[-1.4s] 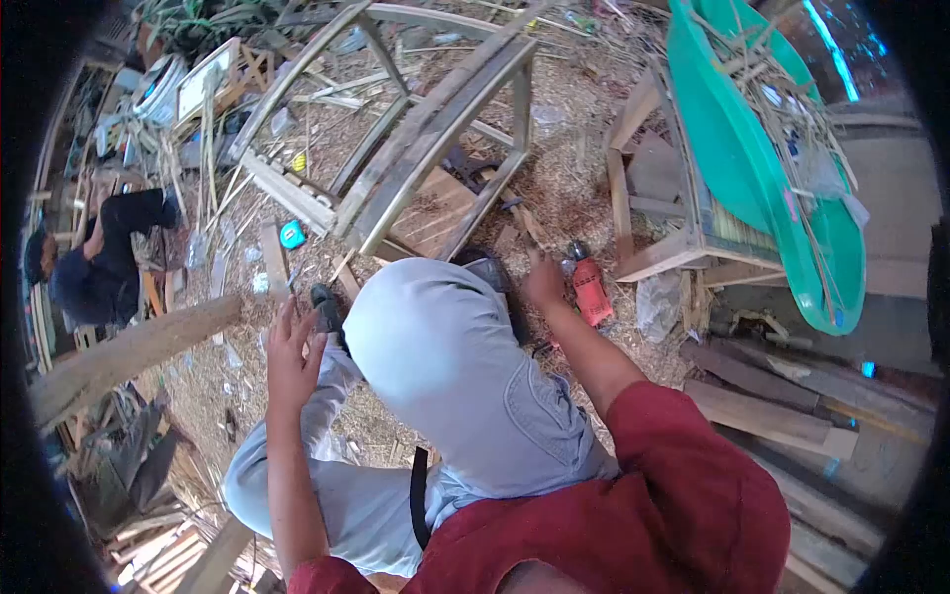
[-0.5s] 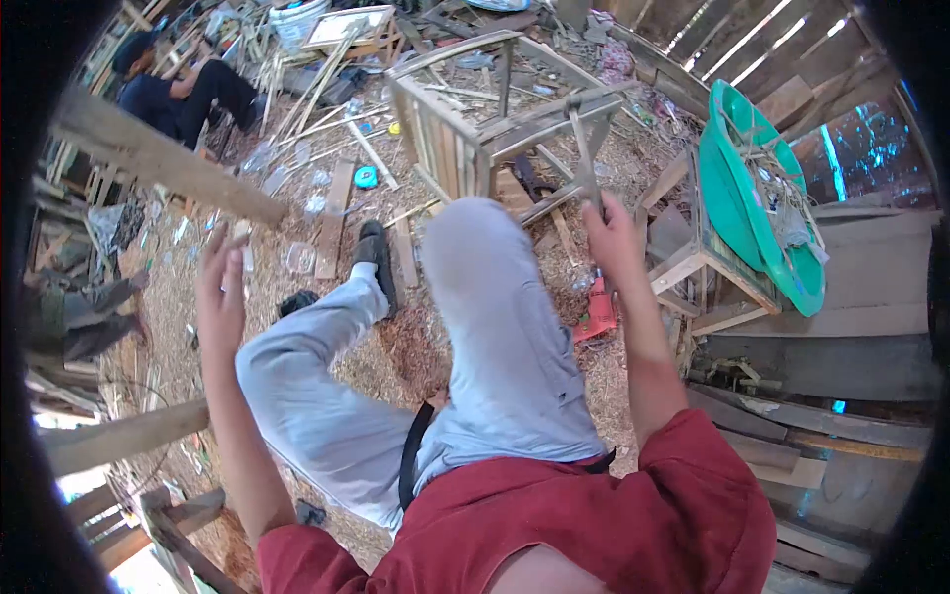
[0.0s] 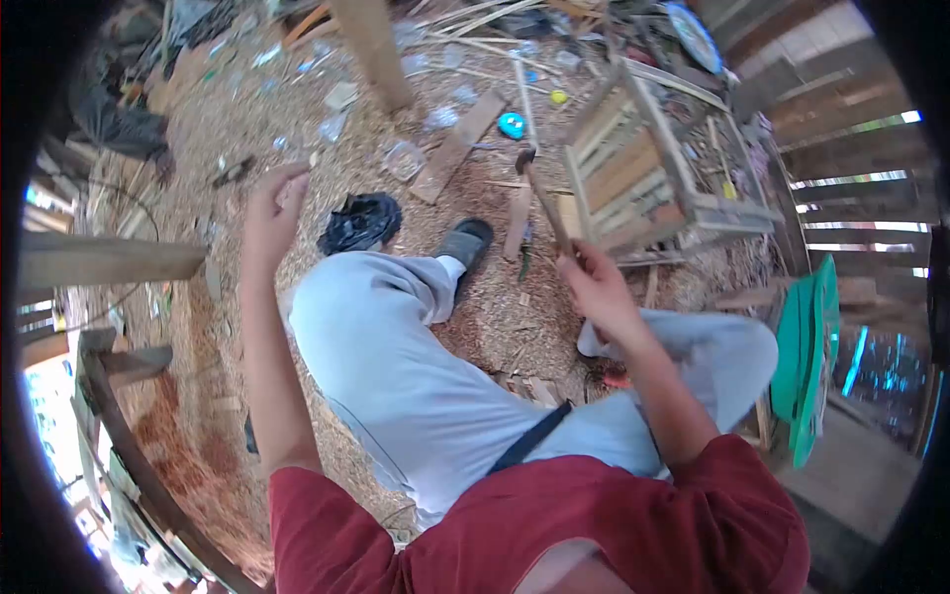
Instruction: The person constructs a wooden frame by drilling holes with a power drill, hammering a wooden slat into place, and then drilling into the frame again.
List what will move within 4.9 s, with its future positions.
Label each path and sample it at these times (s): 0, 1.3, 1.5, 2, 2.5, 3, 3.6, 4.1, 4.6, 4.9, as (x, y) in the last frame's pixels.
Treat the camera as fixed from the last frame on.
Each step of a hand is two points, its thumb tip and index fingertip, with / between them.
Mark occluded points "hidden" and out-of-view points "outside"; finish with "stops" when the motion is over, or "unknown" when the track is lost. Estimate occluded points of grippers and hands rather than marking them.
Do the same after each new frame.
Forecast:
wooden-handled claw hammer: (551, 212) (436, 214) (467, 213) (638, 217) (817, 208) (767, 166) (742, 171) stops
left hand: (304, 181)/(304, 170) (368, 234)/(362, 227) (359, 222)/(357, 222) (339, 172)/(340, 167) (669, 87)/(656, 46) (718, 167)/(716, 163) (707, 190)/(710, 184) stops
right hand: (561, 260)/(557, 246) (450, 232)/(452, 227) (485, 236)/(487, 230) (644, 273)/(638, 257) (802, 250)/(792, 239) (743, 191)/(754, 193) (718, 200)/(734, 195) stops

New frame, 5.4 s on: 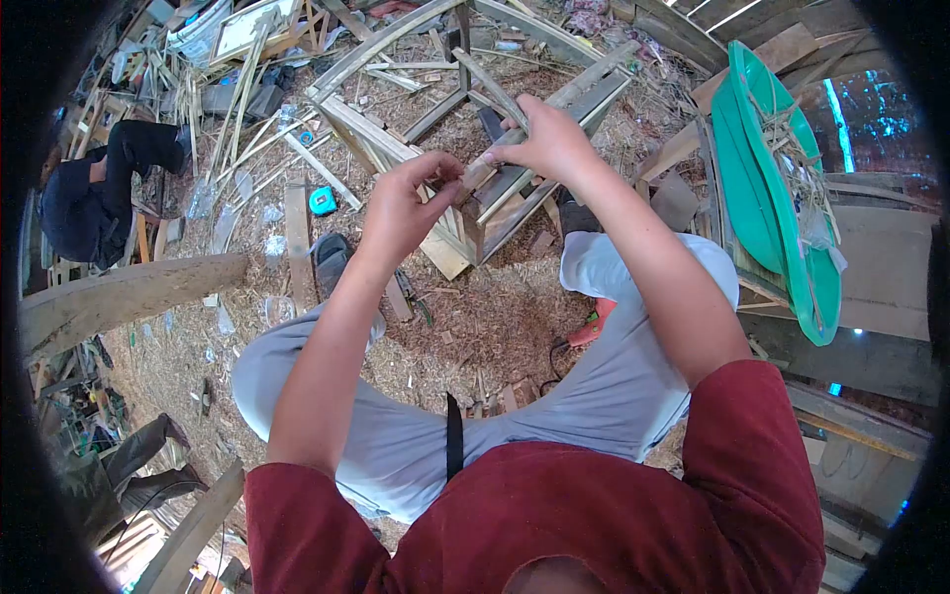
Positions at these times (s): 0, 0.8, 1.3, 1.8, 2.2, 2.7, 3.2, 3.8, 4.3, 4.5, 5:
wooden-handled claw hammer: (494, 91) (493, 93) (491, 94) (492, 94) (495, 93) (495, 93) (494, 95) (497, 98) (497, 97) (496, 100) (545, 160)
left hand: (456, 189)/(457, 172) (453, 190)/(457, 169) (457, 191)/(446, 159) (455, 189)/(447, 162) (456, 191)/(450, 164) (455, 193)/(448, 166) (456, 192)/(450, 165) (460, 190)/(447, 171) (459, 190)/(446, 170) (458, 192)/(446, 173) (458, 191)/(437, 175)
right hand: (488, 160)/(516, 123) (488, 158)/(516, 122) (486, 159)/(517, 124) (486, 160)/(514, 123) (489, 159)/(514, 121) (490, 159)/(515, 124) (489, 160)/(516, 123) (490, 161)/(517, 125) (490, 161)/(519, 125) (491, 160)/(518, 121) (551, 194)/(548, 204)

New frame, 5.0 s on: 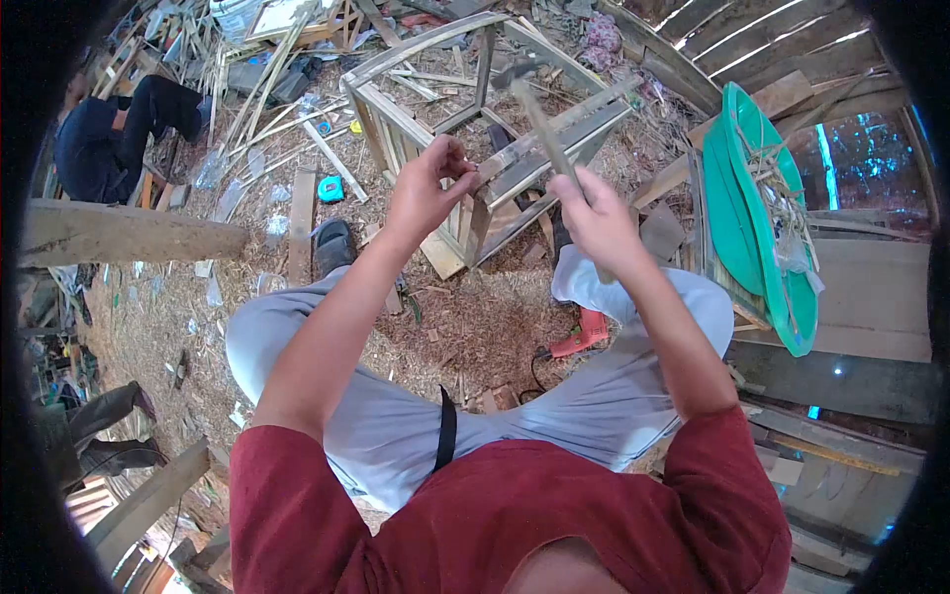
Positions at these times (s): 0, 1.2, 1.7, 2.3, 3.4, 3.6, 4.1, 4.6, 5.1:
wooden-handled claw hammer: (555, 151) (529, 202) (535, 190) (539, 190) (499, 115) (498, 112) (498, 116) stops
right hand: (558, 179)/(553, 190) (551, 235)/(549, 250) (554, 231)/(551, 245) (558, 225)/(555, 246) (499, 157)/(528, 139) stops

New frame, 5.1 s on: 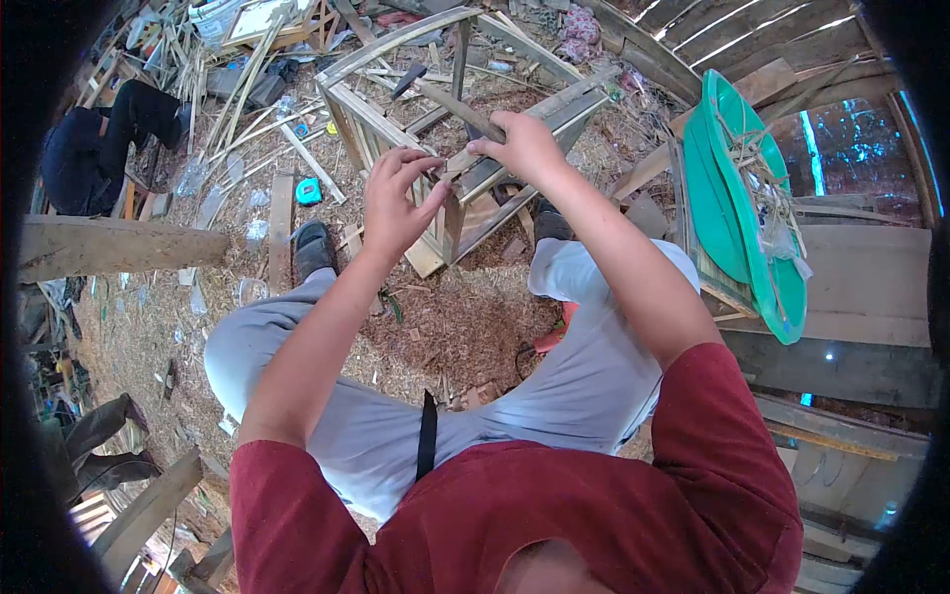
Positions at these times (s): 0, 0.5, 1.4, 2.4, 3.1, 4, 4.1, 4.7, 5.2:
wooden-handled claw hammer: (465, 114) (464, 115) (464, 115) (528, 173) (502, 214) (497, 215) (508, 198) (509, 203) (526, 197)
right hand: (468, 150)/(492, 135) (466, 151)/(488, 135) (467, 150)/(490, 133) (533, 203)/(514, 224) (527, 246)/(534, 290) (529, 235)/(536, 281) (532, 232)/(538, 280) (532, 238)/(538, 285) (550, 224)/(552, 275)

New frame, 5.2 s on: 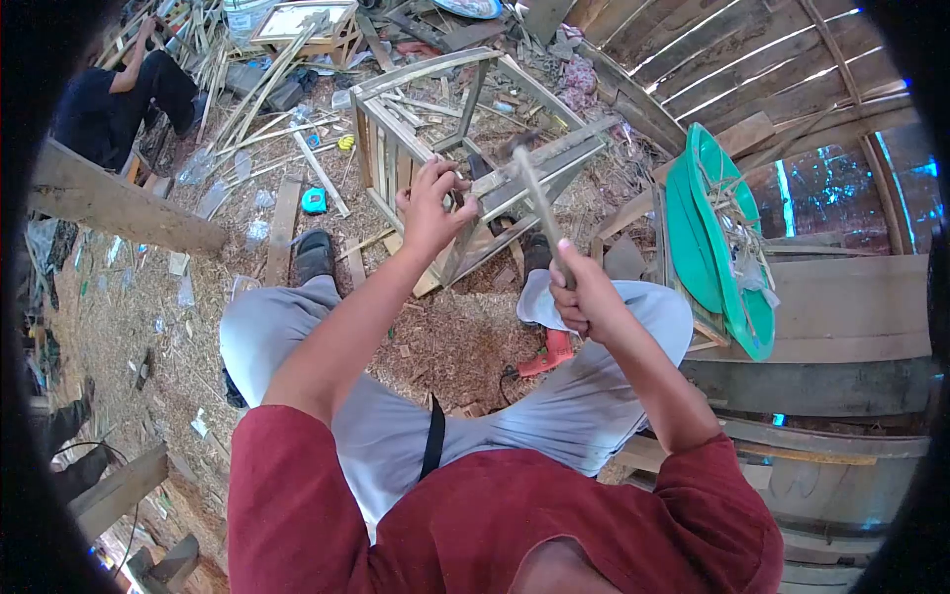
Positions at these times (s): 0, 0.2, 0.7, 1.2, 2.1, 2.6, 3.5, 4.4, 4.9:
wooden-handled claw hammer: (546, 215) (544, 202) (518, 221) (529, 209) (550, 192) (565, 178) (558, 193) (550, 217) (540, 228)
right hand: (564, 238)/(562, 282) (561, 231)/(562, 277) (545, 247)/(558, 286) (553, 237)/(560, 280) (570, 220)/(571, 267) (577, 218)/(573, 268) (566, 225)/(565, 270) (566, 249)/(563, 287) (556, 258)/(554, 297)

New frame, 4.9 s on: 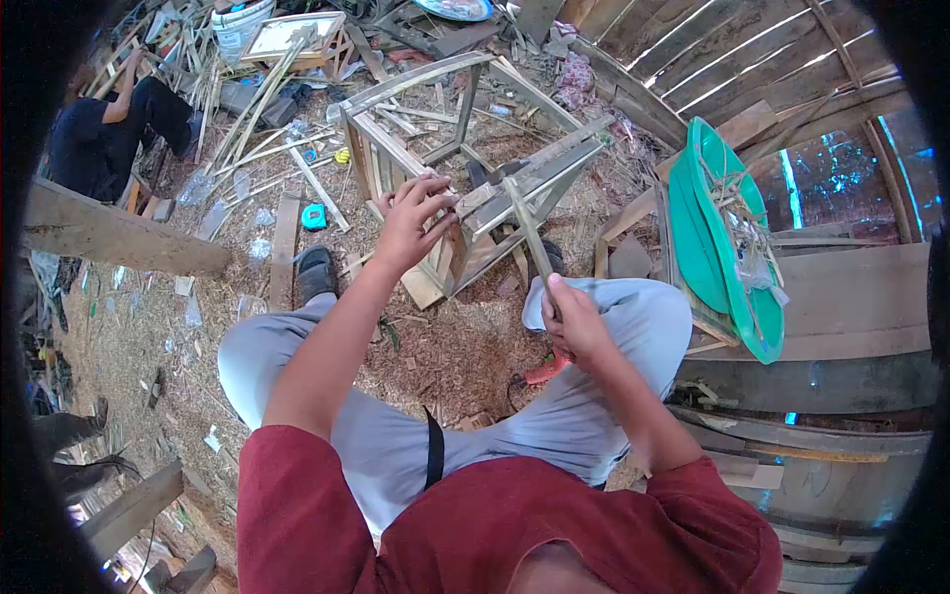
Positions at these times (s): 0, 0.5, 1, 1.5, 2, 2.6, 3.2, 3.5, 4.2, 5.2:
wooden-handled claw hammer: (534, 244) (519, 241) (530, 235) (521, 206) (539, 187) (549, 215) (511, 242) (557, 211) (528, 208) (594, 185)
left hand: (452, 219)/(455, 203) (437, 175)/(441, 170) (438, 154)/(431, 163) (435, 155)/(428, 165) (437, 154)/(425, 161) (437, 154)/(426, 161) stops
right hand: (552, 274)/(551, 314) (538, 281)/(535, 312) (546, 281)/(543, 315) (545, 253)/(548, 299) (561, 244)/(555, 295) (558, 260)/(556, 297) (536, 275)/(542, 314) (553, 254)/(550, 293) (545, 249)/(544, 299) (593, 227)/(570, 278)

